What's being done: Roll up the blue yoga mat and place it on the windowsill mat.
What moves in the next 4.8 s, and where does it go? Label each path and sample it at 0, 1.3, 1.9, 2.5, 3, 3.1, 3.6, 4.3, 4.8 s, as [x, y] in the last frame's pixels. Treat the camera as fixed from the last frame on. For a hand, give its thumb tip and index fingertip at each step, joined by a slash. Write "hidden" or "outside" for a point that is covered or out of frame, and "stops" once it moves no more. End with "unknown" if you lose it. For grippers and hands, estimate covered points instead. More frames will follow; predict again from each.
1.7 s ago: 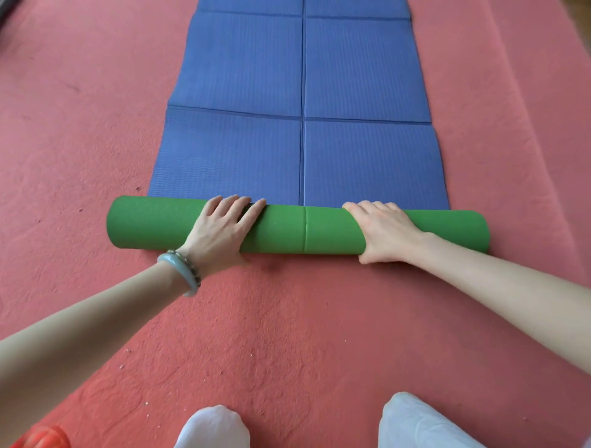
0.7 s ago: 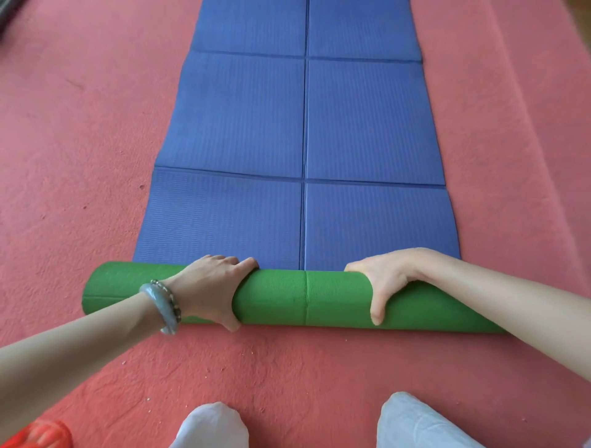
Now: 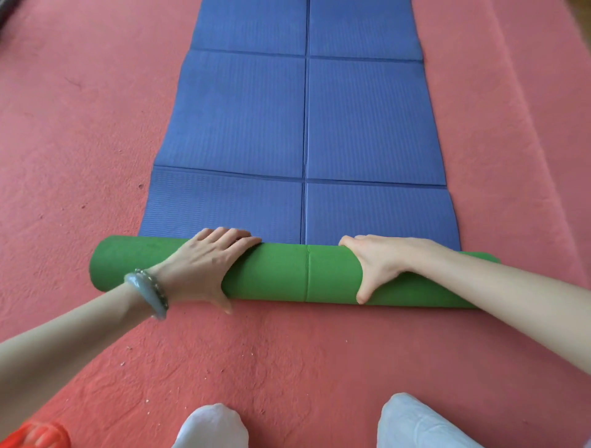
blue and green yoga mat: [304, 183] [305, 158] [302, 191] [303, 189] [302, 177] [302, 177] [301, 168] [303, 178] [307, 178]
left hand: [231, 315]/[255, 238] [247, 263]/[256, 203] [241, 319]/[254, 260] [253, 296]/[263, 238] [256, 302]/[261, 223] [258, 289]/[266, 219] [262, 278]/[269, 214] [250, 290]/[256, 228] [256, 285]/[256, 220]
right hand: [357, 306]/[343, 253] [360, 259]/[347, 205] [369, 320]/[346, 269] [362, 286]/[343, 253] [358, 246]/[354, 231] [359, 235]/[357, 231] [367, 291]/[355, 226] [366, 291]/[352, 245] [368, 281]/[345, 243]

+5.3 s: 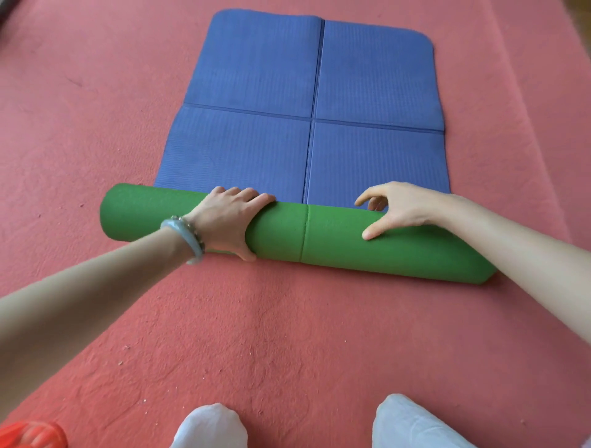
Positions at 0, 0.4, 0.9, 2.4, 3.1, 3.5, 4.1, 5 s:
blue and green yoga mat: [307, 168] [307, 158] [308, 156] [303, 187] [304, 172] [304, 167] [305, 156] [306, 212]
left hand: [254, 261]/[272, 200] [255, 249]/[270, 187] [249, 241]/[260, 184] [248, 287]/[259, 213] [258, 255]/[265, 188] [247, 244]/[252, 182] [247, 235]/[256, 166] [238, 300]/[251, 224]
right hand: [360, 239]/[352, 204] [356, 260]/[352, 190] [360, 251]/[347, 190] [365, 274]/[342, 231] [351, 264]/[341, 193] [348, 250]/[339, 179] [352, 235]/[342, 165] [363, 297]/[339, 231]

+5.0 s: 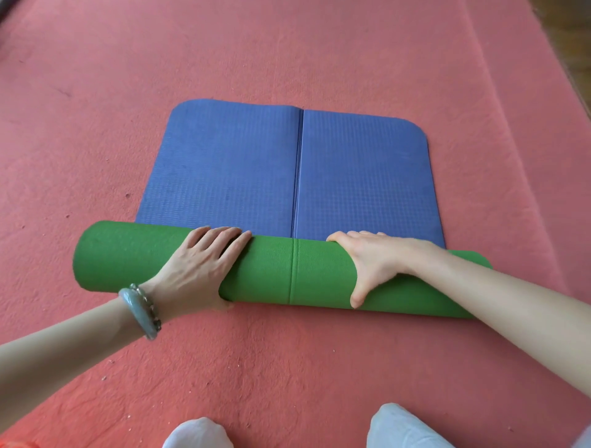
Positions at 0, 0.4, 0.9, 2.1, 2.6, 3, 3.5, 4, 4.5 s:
blue and green yoga mat: [294, 222] [293, 212] [293, 197] [290, 233] [291, 219] [290, 211] [290, 201] [290, 217] [289, 252]
left hand: [226, 311]/[240, 234] [236, 285]/[250, 220] [237, 268]/[256, 197] [239, 293]/[255, 231] [235, 311]/[247, 216] [242, 265]/[250, 195] [236, 260]/[245, 184] [230, 266]/[241, 198] [231, 325]/[246, 236]
right hand: [350, 307]/[327, 240] [354, 274]/[330, 229] [343, 272]/[329, 201] [351, 288]/[328, 217] [350, 272]/[320, 205] [346, 243]/[328, 185] [355, 244]/[344, 173] [357, 257]/[337, 189] [371, 277]/[334, 230]

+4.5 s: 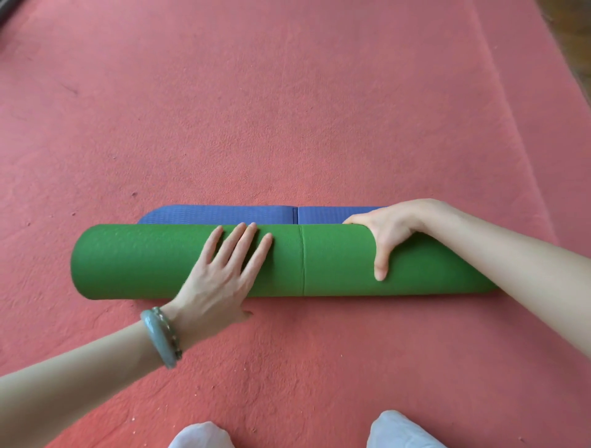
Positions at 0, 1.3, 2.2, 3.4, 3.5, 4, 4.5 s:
blue and green yoga mat: [297, 255] [295, 195] [293, 225] hidden hidden hidden hidden
left hand: [237, 328]/[255, 237] [267, 228]/[280, 167] [289, 236]/[275, 192] unknown
right hand: [381, 282]/[342, 233] [347, 233]/[330, 168] [349, 197]/[412, 184] unknown

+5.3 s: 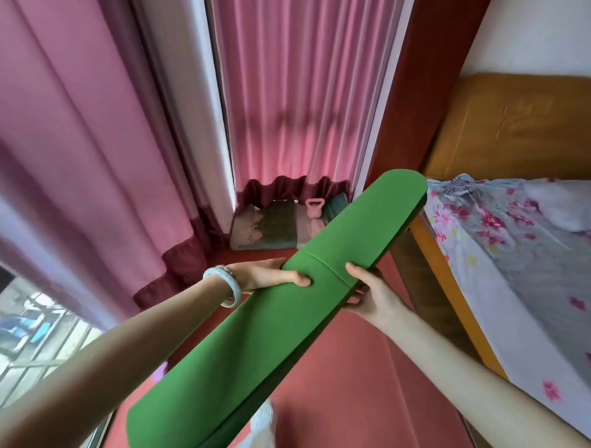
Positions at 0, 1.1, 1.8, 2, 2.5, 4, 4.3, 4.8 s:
blue and green yoga mat: [310, 288] [293, 146] [273, 140] [271, 145] [278, 185] [282, 170] stops
left hand: [311, 283]/[308, 273] [293, 148]/[292, 154] [274, 137]/[272, 149] [273, 141]/[272, 153] [280, 180]/[275, 188] [275, 175]/[270, 173] [283, 133]/[280, 127] [304, 87]/[310, 78]
right hand: [344, 270]/[343, 259] [308, 144]/[310, 151] [284, 144]/[288, 147] [281, 151]/[284, 153] [284, 187]/[285, 190] [287, 170]/[298, 170] [292, 130]/[302, 127] [319, 93]/[334, 77]

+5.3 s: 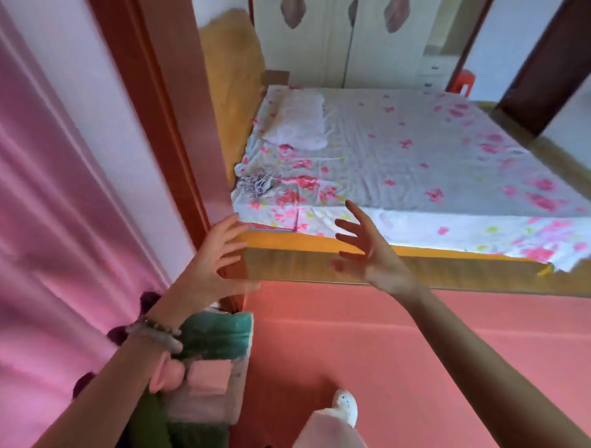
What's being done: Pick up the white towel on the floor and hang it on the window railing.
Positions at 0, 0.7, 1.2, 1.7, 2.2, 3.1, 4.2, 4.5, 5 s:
left hand: [261, 288]/[242, 217] [550, 223]/[530, 176] outside outside outside outside outside outside outside
right hand: [330, 267]/[345, 204] outside outside outside outside outside outside outside outside

